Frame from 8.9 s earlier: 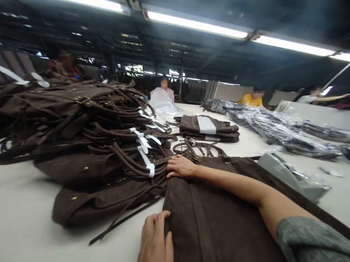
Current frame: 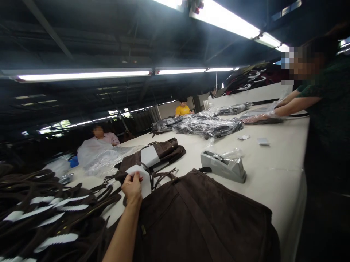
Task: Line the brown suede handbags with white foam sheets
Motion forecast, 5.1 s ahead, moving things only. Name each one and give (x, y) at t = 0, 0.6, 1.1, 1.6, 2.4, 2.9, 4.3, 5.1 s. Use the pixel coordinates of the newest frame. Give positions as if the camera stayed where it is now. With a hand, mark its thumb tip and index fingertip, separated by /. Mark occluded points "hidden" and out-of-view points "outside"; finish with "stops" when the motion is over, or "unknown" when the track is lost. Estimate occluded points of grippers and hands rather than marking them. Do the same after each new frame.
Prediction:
brown suede handbag: (189, 227) (189, 227) (189, 227) (182, 238) (171, 256) (182, 237) (168, 253) (168, 253)
white foam strip: (140, 179) (148, 183) (157, 170) (161, 171) (143, 172) (152, 161) (164, 216) (158, 219)
left hand: (137, 171)/(138, 173) (141, 177)/(141, 180) (157, 178)/(157, 177) (159, 178)/(160, 176) (141, 176)/(140, 177) (151, 163)/(149, 163) (158, 259)/(172, 238) (165, 256)/(170, 233)

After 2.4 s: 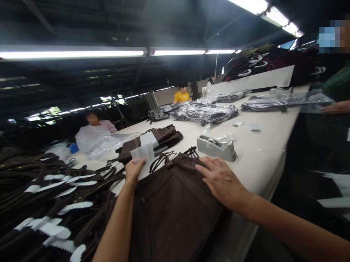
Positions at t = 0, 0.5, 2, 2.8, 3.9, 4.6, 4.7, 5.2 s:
brown suede handbag: (171, 213) (180, 202) (168, 212) stops
white foam strip: (143, 154) (151, 145) (164, 186) (160, 189) (172, 216) (172, 213) stops
left hand: (142, 158)/(141, 159) (150, 146)/(149, 147) (161, 215)/(171, 202) (166, 214)/(169, 199) (167, 221)/(173, 209) (157, 223)/(165, 216) (155, 213)/(160, 212) (160, 207)/(153, 189)
right hand: (203, 180)/(195, 169) (165, 214)/(159, 204) unknown

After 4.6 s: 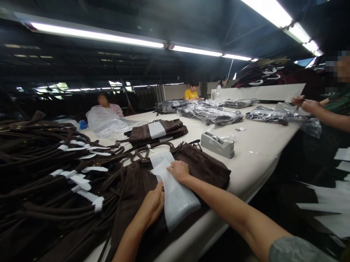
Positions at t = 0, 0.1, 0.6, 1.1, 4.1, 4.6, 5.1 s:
left hand: (163, 190)/(168, 188) (162, 182)/(164, 184) (166, 180)/(161, 167) (166, 176)/(167, 176) unknown
right hand: (168, 169)/(171, 170) (168, 168)/(171, 169) (171, 168)/(173, 167) (170, 165)/(172, 164) (236, 145)/(238, 148) (239, 147)/(241, 150) unknown

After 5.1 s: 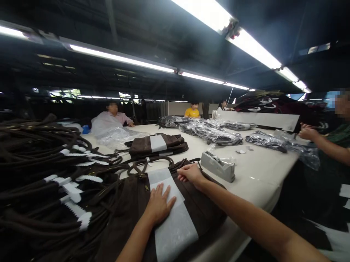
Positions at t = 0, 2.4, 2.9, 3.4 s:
white foam strip: (171, 210) hidden hidden (165, 196)
piece of clear tape: hidden (224, 159) (236, 158) (241, 174)

